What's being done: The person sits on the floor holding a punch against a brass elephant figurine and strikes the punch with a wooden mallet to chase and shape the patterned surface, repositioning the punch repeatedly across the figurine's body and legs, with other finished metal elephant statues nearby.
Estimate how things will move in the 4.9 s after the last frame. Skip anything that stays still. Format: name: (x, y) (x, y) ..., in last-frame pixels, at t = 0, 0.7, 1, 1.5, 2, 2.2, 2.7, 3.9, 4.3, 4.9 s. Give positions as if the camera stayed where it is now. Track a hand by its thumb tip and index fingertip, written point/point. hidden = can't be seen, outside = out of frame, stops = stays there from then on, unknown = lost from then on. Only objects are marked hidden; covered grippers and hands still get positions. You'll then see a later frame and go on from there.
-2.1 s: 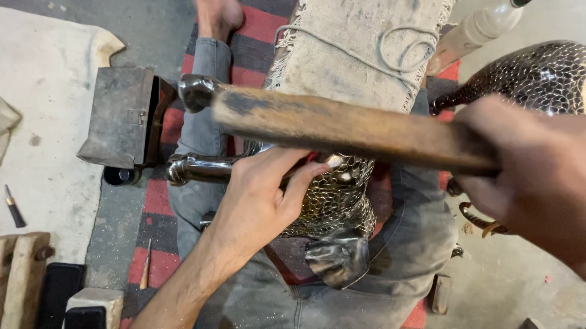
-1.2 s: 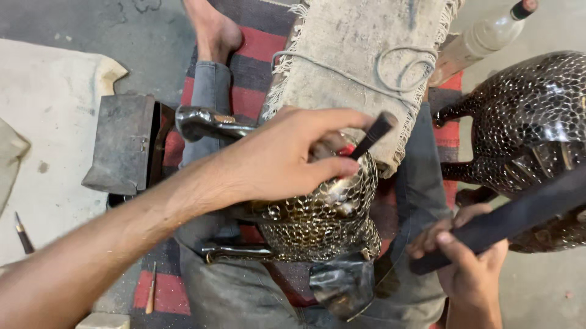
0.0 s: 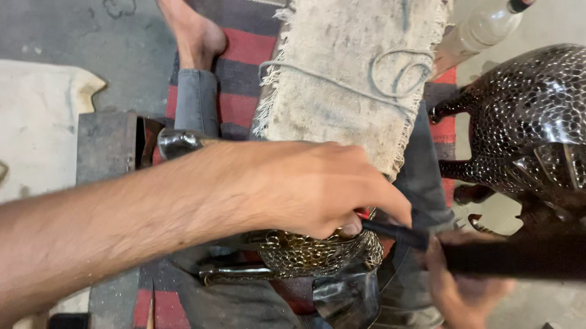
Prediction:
wooden mallet stick: (517, 258) (512, 251) (513, 273) (505, 227) (515, 238) (477, 244) (469, 235) (480, 238) (433, 244) (413, 255)
punch with red band: (394, 231) (396, 226) (393, 238) (402, 215) (379, 225) (378, 226) (196, 200) (218, 166) (208, 172) (161, 181)
partly patterned brass elephant figurine: (311, 245) (311, 245) (311, 245) (311, 245) (311, 245) (311, 245) (311, 245) (311, 245) (311, 245) (303, 218)
left hand: (353, 232)/(411, 222) (345, 217)/(409, 222) (341, 228)/(408, 234) (357, 207)/(427, 203) (348, 240)/(389, 213) (355, 232)/(400, 214) (219, 215)/(206, 177) (229, 197)/(222, 138) (215, 192)/(213, 147) (174, 191)/(158, 164)
right hand: (435, 237)/(462, 233) (418, 245)/(419, 242) (447, 239)/(455, 247) (422, 243)/(431, 243) (445, 240)/(449, 242) (444, 249)/(457, 235) (416, 270)/(421, 273) (424, 277)/(432, 267) (396, 283)/(401, 274) (390, 280)/(395, 271)

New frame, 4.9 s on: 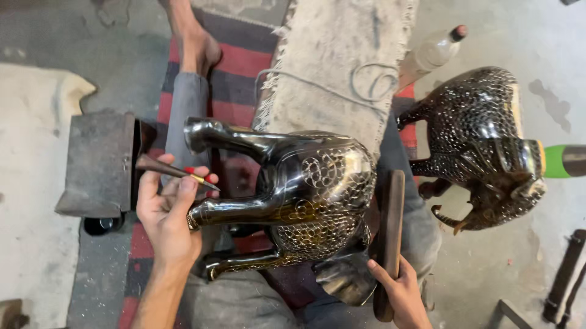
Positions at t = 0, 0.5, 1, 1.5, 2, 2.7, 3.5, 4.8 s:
wooden mallet stick: (390, 242) (450, 302) hidden hidden hidden hidden (357, 52) (351, 72)
punch with red band: (176, 172) (165, 166) (214, 189) (206, 187) (191, 177) (267, 123) (287, 124) (283, 127)
partly patterned brass elephant figurine: (302, 203) (321, 207) (350, 218) (350, 214) (342, 214) (308, 196) stops
left hand: (188, 179)/(172, 157) (184, 160)/(147, 141) (236, 162)/(186, 136) (227, 162)/(174, 138) (210, 158)/(162, 134) (272, 134)/(272, 109) (286, 141)/(286, 120) (281, 142)/(286, 116)
right hand: (372, 265)/(376, 258) (397, 162)/(406, 143) (443, 84)/(453, 54) (434, 54)/(447, 19) (428, 49)/(448, 17) (431, 201)/(449, 176) (388, 120)/(387, 102) (386, 132)/(395, 111)

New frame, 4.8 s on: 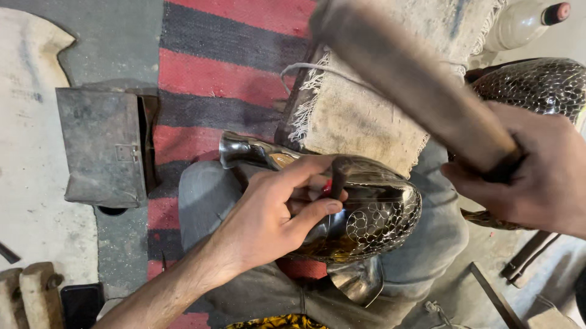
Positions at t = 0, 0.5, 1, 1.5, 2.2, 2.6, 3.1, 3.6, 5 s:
wooden mallet stick: (417, 87) (383, 117) (493, 159) (543, 324) (514, 250) (561, 230) (487, 135) (460, 113) outside
punch with red band: (336, 181) (334, 179) (370, 214) (375, 260) (368, 231) (368, 216) (346, 196) (341, 193) (373, 272)
left hand: (333, 203)/(339, 163) (333, 203)/(335, 167) (351, 227)/(384, 201) (343, 245)/(392, 259) (342, 233)/(388, 222) (344, 229)/(381, 202) (334, 221)/(347, 182) (332, 220)/(339, 183) (341, 248)/(388, 276)
right hand: (444, 176)/(460, 151) (444, 178)/(449, 141) (474, 224)/(485, 211) (456, 278)/(474, 275) (447, 273)/(462, 272) (491, 266)/(499, 259) (470, 214)/(474, 202) (449, 199)/(451, 168) (483, 304)/(479, 314)

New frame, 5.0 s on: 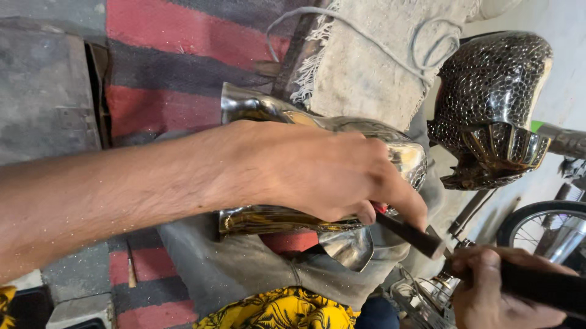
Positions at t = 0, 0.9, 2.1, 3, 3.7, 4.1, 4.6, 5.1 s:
wooden mallet stick: (536, 286) (548, 229) (353, 125) (537, 106) (488, 265) (453, 183) (418, 96) (345, 129)
punch with red band: (408, 234) (405, 197) (325, 170) (388, 179) (401, 240) (384, 209) (353, 182) (309, 178)
left hand: (369, 213)/(425, 235) (372, 201)/(420, 182) (334, 191)/(322, 175) (374, 202)/(389, 162) (352, 214)/(416, 233) (362, 212)/(409, 191) (343, 202)/(349, 162) (327, 197)/(307, 170)
right hand: (486, 254)/(480, 263) (490, 227)/(491, 223) (461, 152)/(455, 109) (470, 179)/(475, 174) (444, 242)/(458, 246) (473, 226)/(487, 218) (482, 168)/(481, 130) (462, 148)/(458, 114)

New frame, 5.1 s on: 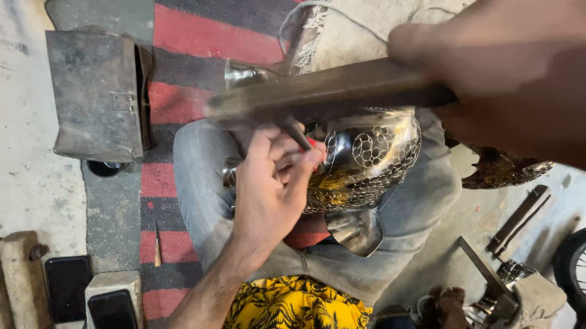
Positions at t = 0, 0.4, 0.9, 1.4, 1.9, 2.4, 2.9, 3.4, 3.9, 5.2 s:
wooden mallet stick: (330, 93) (487, 49) (508, 134) (523, 192) (487, 226) (529, 231) (553, 122) (385, 113) (316, 119) (454, 165)
punch with red band: (299, 137) (336, 138) (367, 145) (382, 172) (381, 198) (381, 190) (361, 167) (332, 151) (292, 158) (379, 187)
left hand: (313, 153)/(298, 132) (332, 159)/(333, 124) (350, 169)/(368, 125) (340, 166)/(395, 152) (342, 186)/(392, 193) (335, 173)/(386, 175) (343, 181)/(367, 152) (322, 170)/(324, 134) (313, 172)/(297, 156) (351, 190)/(388, 176)
right hand: (438, 104)/(428, 71) (435, 121)/(437, 90) (496, 196)/(507, 186) (465, 202)/(485, 207) (433, 220)/(444, 227) (450, 215)/(461, 214) (476, 203)/(497, 186) (465, 155)/(489, 134) (440, 134)/(442, 106) (451, 202)/(478, 188)

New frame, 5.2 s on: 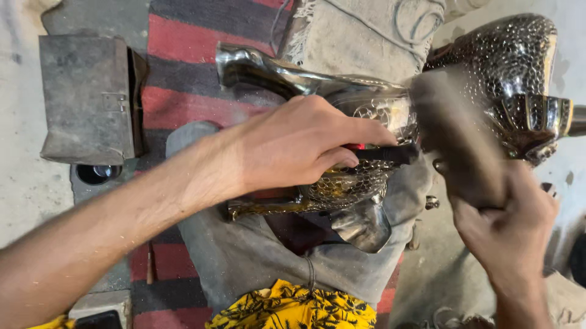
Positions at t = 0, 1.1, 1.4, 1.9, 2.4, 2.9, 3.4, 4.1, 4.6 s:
wooden mallet stick: (458, 139) (474, 138) (540, 118) (419, 93) (339, 114) (520, 152) (522, 135) (438, 187) (453, 187)
punch with red band: (383, 154) (371, 163) (362, 150) (335, 133) (298, 153) (347, 135) (367, 155) (375, 187) (373, 205)
left hand: (353, 162)/(391, 141) (342, 167)/(382, 153) (341, 162)/(365, 135) (320, 153)/(324, 119) (308, 161)/(296, 144) (335, 156)/(343, 114) (350, 168)/(372, 134) (343, 178)/(387, 178) (344, 174)/(396, 191)
right hand: (460, 179)/(487, 159) (456, 178)/(479, 178) (468, 175)/(484, 165) (467, 151)/(491, 127) (463, 130)/(430, 97) (464, 161)/(477, 148) (464, 186)/(475, 166) (415, 196)/(423, 202) (414, 201)/(424, 208)

